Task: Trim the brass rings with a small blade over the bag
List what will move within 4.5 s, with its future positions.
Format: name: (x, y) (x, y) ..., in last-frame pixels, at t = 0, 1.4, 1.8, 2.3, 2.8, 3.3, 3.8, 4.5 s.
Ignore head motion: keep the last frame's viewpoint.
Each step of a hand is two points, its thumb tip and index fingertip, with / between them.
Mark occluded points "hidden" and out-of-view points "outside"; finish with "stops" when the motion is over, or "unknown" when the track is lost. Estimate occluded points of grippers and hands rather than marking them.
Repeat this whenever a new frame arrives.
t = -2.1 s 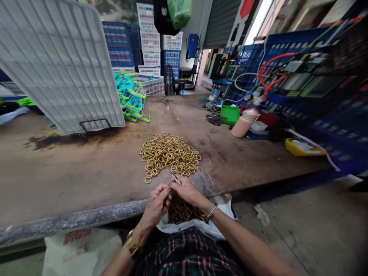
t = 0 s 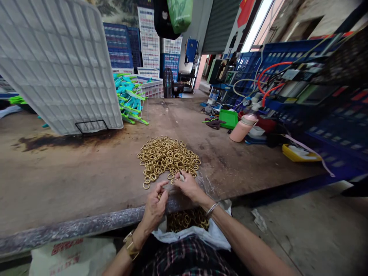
small metal cutter: (181, 176) (172, 196) (171, 196) (169, 177) (169, 177) (170, 187) (171, 186) (170, 192)
small bunch of brass rings: (160, 195) (167, 195) (167, 197) (158, 211) (155, 206) (161, 194) stops
left hand: (169, 190)/(169, 183) (168, 192)/(167, 197) (169, 193)/(166, 200) (162, 192)/(163, 200) (160, 191)/(158, 194) (162, 189)/(162, 192) (164, 190)/(163, 195) (164, 191)/(162, 196)
right hand: (174, 181)/(176, 179) (174, 198)/(170, 197) (174, 200)/(171, 196) (172, 180)/(171, 176) (172, 181)/(169, 175) (164, 187)/(164, 189) (166, 186)/(166, 190) (172, 195)/(167, 194)

